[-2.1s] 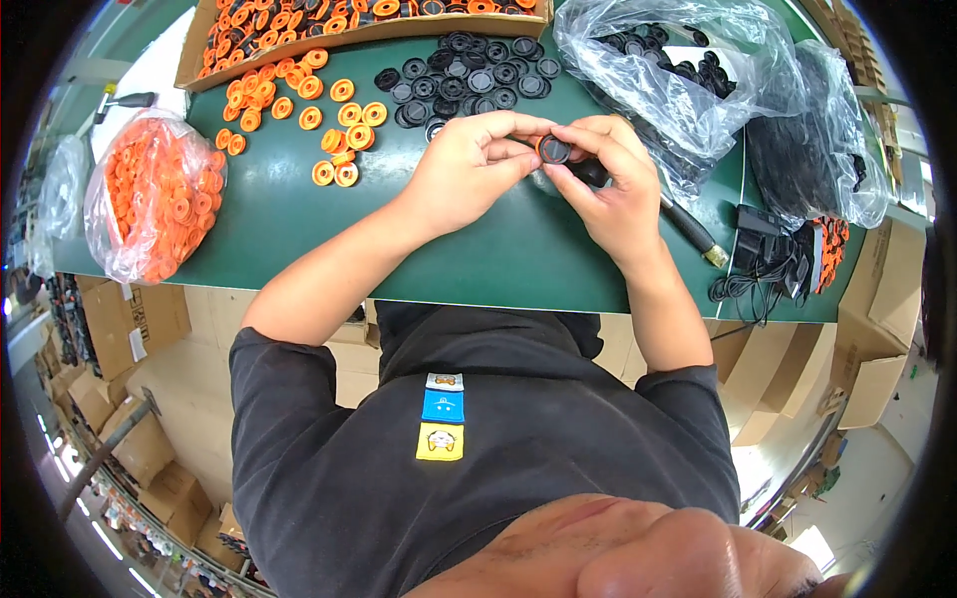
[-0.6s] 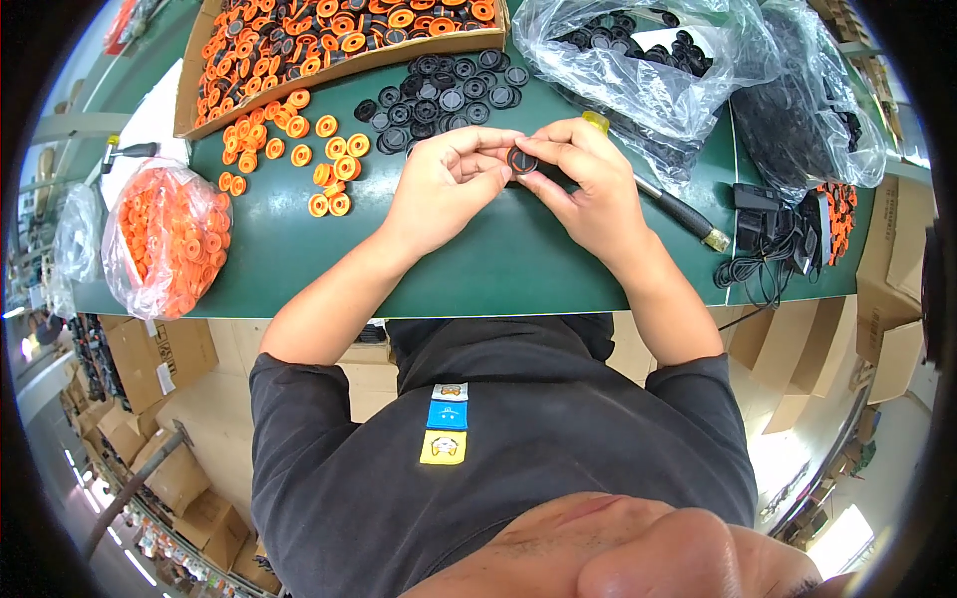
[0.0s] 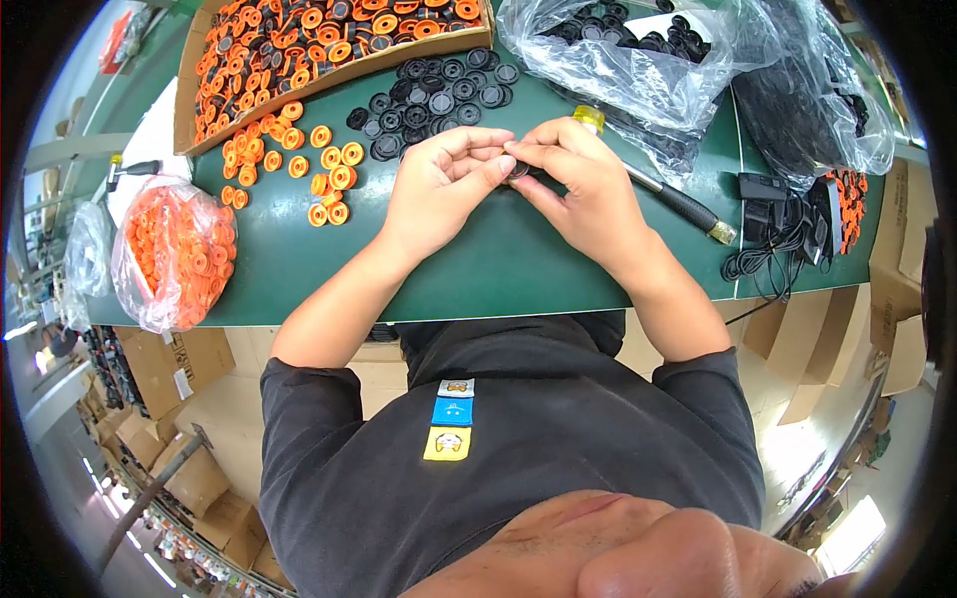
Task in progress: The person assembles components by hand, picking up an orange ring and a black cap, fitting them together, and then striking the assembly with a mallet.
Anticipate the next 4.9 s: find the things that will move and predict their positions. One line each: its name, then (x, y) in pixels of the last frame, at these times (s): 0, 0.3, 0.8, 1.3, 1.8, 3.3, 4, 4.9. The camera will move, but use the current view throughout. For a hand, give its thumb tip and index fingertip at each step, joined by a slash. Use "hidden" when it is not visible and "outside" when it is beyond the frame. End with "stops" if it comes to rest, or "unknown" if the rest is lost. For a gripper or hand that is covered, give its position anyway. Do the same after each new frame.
black and yellow mallet: (648, 182) (648, 182) (648, 182) (648, 182) (628, 171) (611, 208) (613, 203) (611, 223)
black cap: (516, 167) (512, 158) (513, 167) (522, 166) (539, 199) (523, 197) stops
orange ring: (508, 170) (512, 148) (510, 156) (520, 155) (533, 209) (521, 203) stops
left hand: (504, 165)/(510, 139) (503, 163)/(506, 130) (502, 172)/(511, 140) (513, 160)/(520, 141) (530, 187)/(532, 173) (489, 145)/(491, 114) (485, 145)/(487, 114) (482, 139)/(484, 109)
right hand: (520, 185)/(510, 150) (515, 178)/(512, 138) (518, 180)/(516, 154) (544, 158)/(541, 130) (645, 186)/(648, 162) (635, 251)/(627, 222) (635, 250)/(626, 217) (625, 266)/(619, 233)

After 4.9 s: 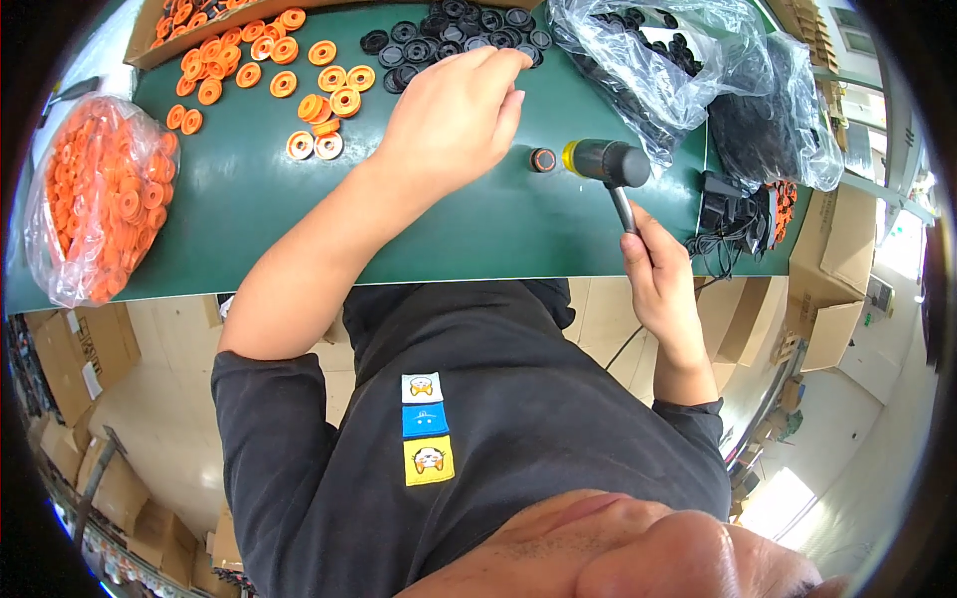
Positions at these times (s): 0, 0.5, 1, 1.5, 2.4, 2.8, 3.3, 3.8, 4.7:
black and yellow mallet: (618, 196) (597, 181) (613, 165) (609, 141) (653, 168) stops
black cap: (543, 158) (543, 158) (543, 158) (551, 123) (536, 80) hidden hidden hidden hidden
orange ring: (540, 164) (540, 164) (540, 164) (560, 132) (544, 86) hidden hidden hidden hidden
orange ring: (301, 145) (301, 145) (301, 145) (301, 145) (301, 145) (301, 145) (301, 145) (293, 150) (533, 69)
black cap: (443, 113) (443, 113) (443, 113) (443, 113) (443, 113) (443, 113) (443, 113) (492, 94) (571, 72)
left hand: (515, 93)/(526, 66) (508, 100)/(527, 72) (529, 163)/(548, 121) (534, 140)/(549, 110) (519, 95)/(534, 71) outside (323, 152)/(294, 120) (296, 152)/(284, 131) (519, 69)/(526, 47)
right hand: (619, 236)/(614, 207) (608, 219)/(603, 192) (614, 199)/(611, 174) (592, 153)/(601, 120) (542, 130)/(541, 98) (539, 133)/(536, 116) (527, 143)/(524, 125) (463, 160)/(448, 126) (553, 89)/(558, 53)

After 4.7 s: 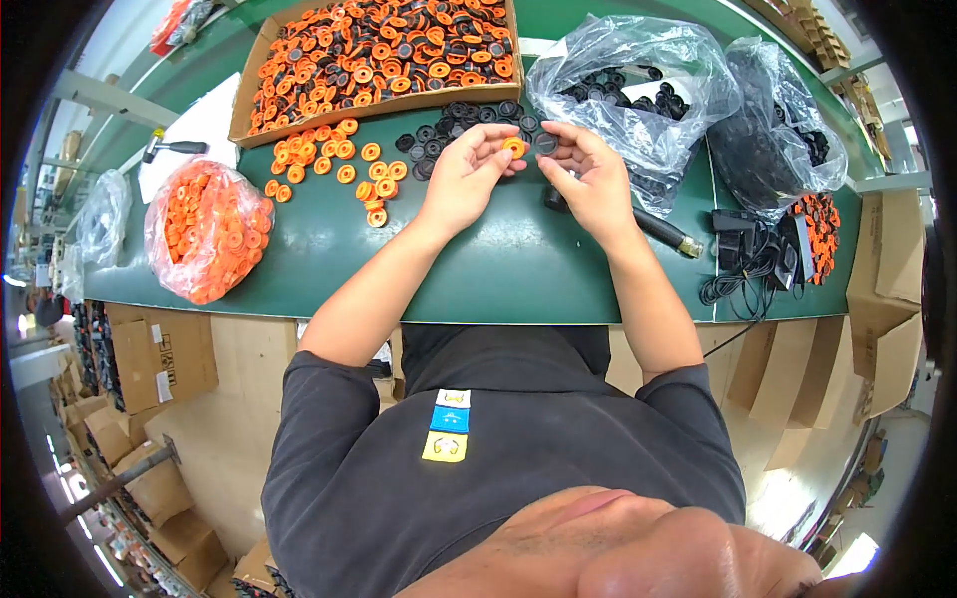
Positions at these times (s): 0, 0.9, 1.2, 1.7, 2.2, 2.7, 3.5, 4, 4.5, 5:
orange ring: (514, 148) (522, 164) (519, 166) (519, 171) (519, 169) (524, 156) (528, 164) stops
black cap: (546, 144) (533, 162) (530, 164) (527, 171) (526, 174) (522, 164) (524, 171) (529, 167) stops
left hand: (510, 150)/(517, 131) (517, 173)/(527, 148) (520, 181)/(529, 150) (521, 191)/(529, 154) (517, 175)/(521, 150) (512, 174)/(521, 149) (515, 179)/(524, 159) (518, 175)/(523, 146) stops
right hand: (540, 161)/(538, 130) (533, 180)/(534, 145) (533, 185)/(531, 151) (531, 188)/(528, 156) (527, 188)/(523, 157) (522, 177)/(526, 151) (526, 184)/(528, 168) (528, 186)/(528, 154) (535, 185)/(533, 146) (535, 184)/(532, 144)

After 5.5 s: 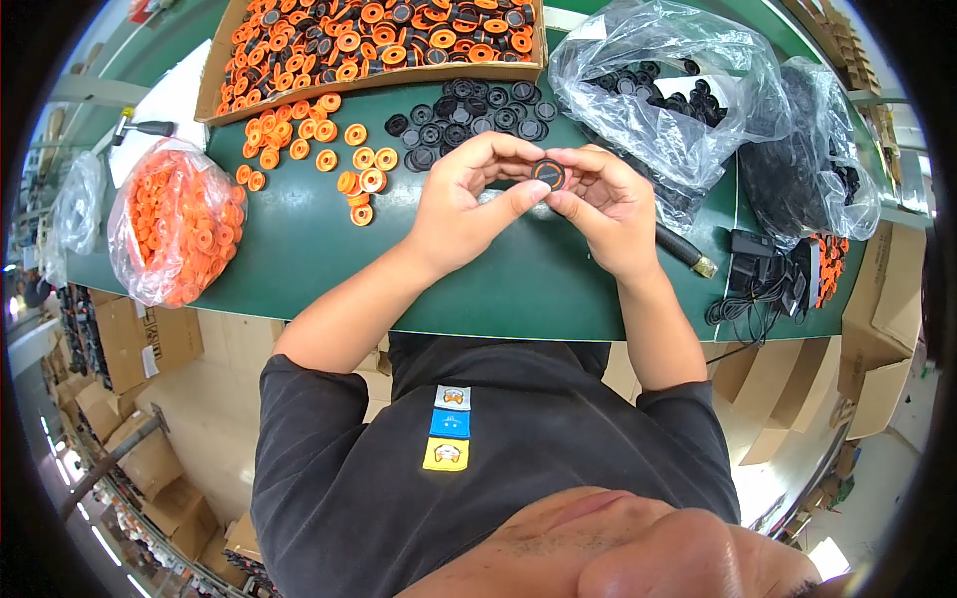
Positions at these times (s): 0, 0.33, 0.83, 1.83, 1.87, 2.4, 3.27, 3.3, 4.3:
black and yellow mallet: (665, 239) (665, 239) (665, 239) (626, 204) (625, 204) (594, 237) (605, 250) (608, 250) (617, 216)
orange ring: (549, 170) (546, 164) (545, 186) (542, 222) stops
black cap: (547, 176) (543, 175) (540, 184) (544, 217) stops
left hand: (537, 189)/(539, 157) (534, 178)/(542, 148) (536, 189)/(541, 172) (529, 177)/(543, 165) (526, 172)/(540, 160) (530, 166)/(534, 155) (522, 157)/(526, 145) (522, 156)/(526, 143) (528, 194)/(534, 172)
right hand: (549, 197)/(550, 150) (542, 198)/(544, 156) (540, 196)/(545, 178) (639, 229)/(648, 217) (640, 231)/(647, 218) (613, 273)/(607, 252) (614, 283)/(604, 249) (617, 283)/(608, 248) (628, 251)/(622, 226)

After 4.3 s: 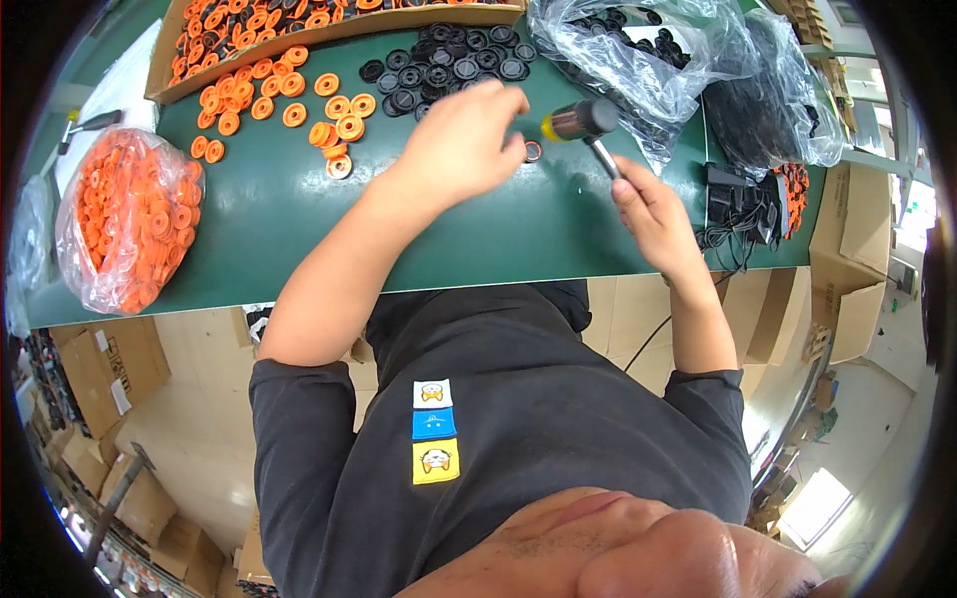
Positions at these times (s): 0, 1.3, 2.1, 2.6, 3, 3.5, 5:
black and yellow mallet: (601, 151) (646, 171) stops
orange ring: (531, 155) (534, 132) hidden hidden hidden hidden hidden
left hand: (510, 134)/(514, 113) (535, 145)/(560, 92) outside (100, 281)/(89, 277) (110, 197)/(105, 190) (151, 141)/(133, 143) (395, 116)/(395, 77)
right hand: (613, 185)/(603, 164) (537, 143)/(531, 120) (528, 146)/(521, 155) (510, 203)/(561, 197) (495, 181)/(543, 180) (493, 180)/(536, 176) (456, 157)/(456, 134)

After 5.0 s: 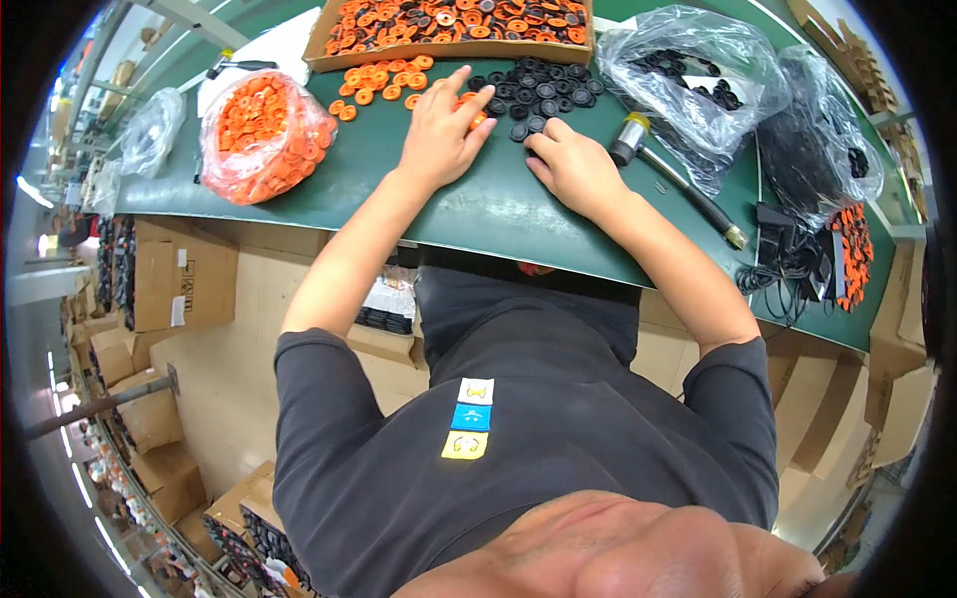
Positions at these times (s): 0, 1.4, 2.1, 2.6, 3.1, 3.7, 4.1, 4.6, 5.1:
orange ring: hidden (549, 115) (575, 113) (582, 120) (583, 122) (584, 130) (584, 133) stops
black cap: hidden (569, 173) (595, 126) (601, 126) (599, 128) (594, 131) (593, 134) stops
left hand: (490, 123)/(493, 92) (562, 123)/(559, 109) (576, 127)/(585, 99) (579, 132)/(589, 108) (578, 137)/(593, 110) (578, 141)/(591, 118) (575, 139)/(592, 121) stops
right hand: (533, 165)/(536, 147) (566, 190)/(566, 166) (593, 139)/(598, 114) (595, 142)/(606, 123) (594, 144)/(598, 107) (592, 145)/(594, 114) (589, 149)/(594, 118) stops

